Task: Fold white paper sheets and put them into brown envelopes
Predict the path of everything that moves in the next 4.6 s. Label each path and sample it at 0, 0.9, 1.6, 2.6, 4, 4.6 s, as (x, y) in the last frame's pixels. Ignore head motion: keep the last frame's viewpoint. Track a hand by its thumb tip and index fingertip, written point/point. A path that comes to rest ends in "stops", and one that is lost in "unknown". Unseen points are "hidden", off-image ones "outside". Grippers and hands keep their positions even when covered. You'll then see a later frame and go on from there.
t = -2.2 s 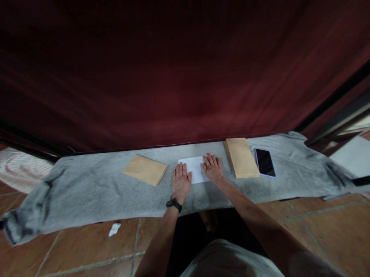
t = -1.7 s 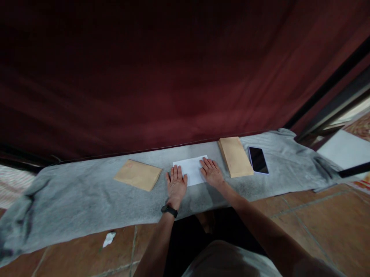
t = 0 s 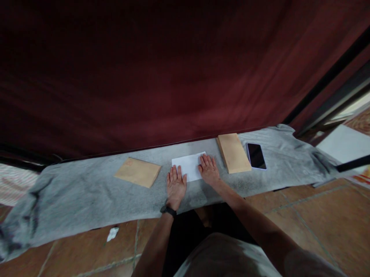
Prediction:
white paper sheet: (190, 167) (190, 168) (195, 153) (192, 175) stops
left hand: (184, 177)/(179, 167) (178, 173)/(176, 168) (180, 170)/(176, 168) (183, 183)/(181, 174) (199, 197)/(198, 185) (199, 198)/(201, 188)
right hand: (199, 167)/(199, 158) (203, 171)/(203, 161) (205, 162)/(200, 157) (198, 194)/(193, 185) (196, 184)/(190, 180) (191, 173)/(187, 166)

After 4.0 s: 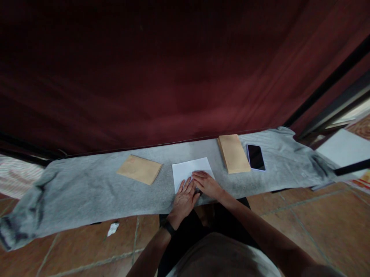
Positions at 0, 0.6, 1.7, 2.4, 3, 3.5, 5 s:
left hand: (198, 195)/(198, 184) (198, 196)/(200, 186) (192, 174)/(191, 165) (193, 172)/(192, 163) (197, 187)/(198, 176) (198, 195)/(198, 184) (189, 177)/(189, 167)
right hand: (196, 182)/(190, 179) (191, 172)/(188, 165) (196, 178)/(192, 170) (198, 190)/(193, 184) (202, 189)/(196, 186) (193, 177)/(189, 170) (194, 175)/(192, 167)

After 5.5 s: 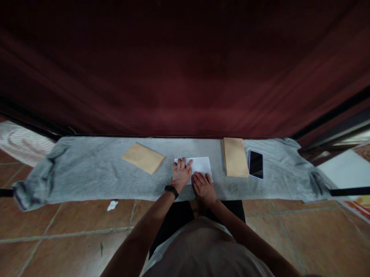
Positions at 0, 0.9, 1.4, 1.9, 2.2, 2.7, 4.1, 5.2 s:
left hand: (190, 169)/(192, 161) (192, 185)/(195, 177) (196, 193)/(198, 181) (197, 198)/(199, 184) (197, 198)/(199, 184) (204, 175)/(200, 164) (189, 175)/(186, 163) (190, 198)/(188, 181)
right hand: (195, 184)/(192, 177) (198, 188)/(193, 183) (193, 170)/(190, 165) (194, 171)/(192, 163) (202, 170)/(201, 162) (204, 171)/(203, 161) (193, 183)/(192, 172) (208, 192)/(208, 179)

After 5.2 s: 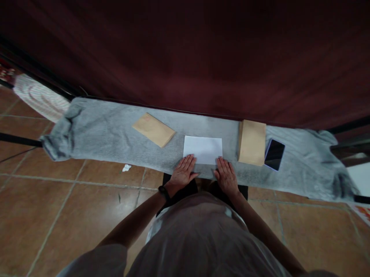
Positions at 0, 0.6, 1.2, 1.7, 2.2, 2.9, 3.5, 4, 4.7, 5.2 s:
left hand: (197, 174)/(196, 159) (202, 161)/(203, 149) (195, 153)/(195, 142) (196, 147)/(195, 137) (192, 147)/(190, 136) (193, 146)/(189, 136) (201, 157)/(199, 145) (204, 149)/(199, 138) (204, 158)/(204, 146) (198, 168)/(198, 156)
right hand: (215, 172)/(217, 160) (206, 162)/(205, 151) (211, 157)/(213, 147) (208, 149)/(209, 140) (215, 149)/(218, 140) (206, 160)/(208, 151) (209, 161)/(212, 152) (209, 162)/(212, 152) (209, 162)/(212, 152) (213, 161)/(217, 151)

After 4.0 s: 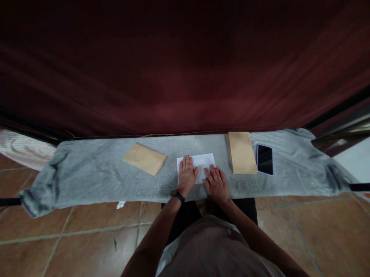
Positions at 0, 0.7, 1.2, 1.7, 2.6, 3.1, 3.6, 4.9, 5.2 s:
white paper sheet: (196, 168) (196, 168) (196, 168) (196, 168) (194, 170) (202, 174) (197, 174) stops
left hand: (198, 168)/(191, 158) (199, 178)/(197, 166) (195, 190)/(193, 177) (193, 192)/(189, 178) (191, 180)/(190, 173) (192, 177)/(194, 174) (184, 173)/(184, 169) (187, 180)/(180, 169) (187, 180)/(180, 169)
right hand: (205, 180)/(206, 170) (206, 181)/(206, 169) (210, 179)/(211, 168) (215, 170)/(214, 168) (198, 190)/(191, 185) (207, 183)/(202, 172) (199, 180)/(198, 170) (211, 169)/(213, 159) (213, 168)/(215, 162)

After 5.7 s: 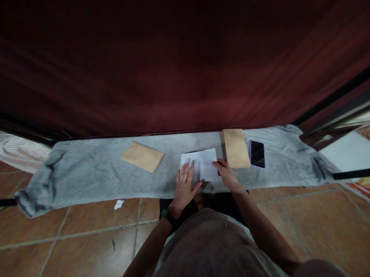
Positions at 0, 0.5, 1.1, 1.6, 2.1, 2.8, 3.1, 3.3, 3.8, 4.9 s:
left hand: (198, 182)/(193, 166) (192, 176)/(201, 167) (184, 182)/(195, 176) (190, 188)/(194, 185) (189, 168)/(189, 172) (188, 163)/(186, 167) (188, 162)/(185, 165) (188, 161)/(185, 163) (188, 160)/(185, 162) (197, 167)/(192, 157)
right hand: (212, 162)/(213, 165) (215, 176)/(214, 176) (220, 190)/(215, 180) (215, 187)/(209, 184) (211, 167)/(212, 170) (209, 162)/(212, 158) (209, 160)/(212, 157) (210, 158)/(212, 156) (201, 167)/(200, 159) (204, 166)/(205, 157)

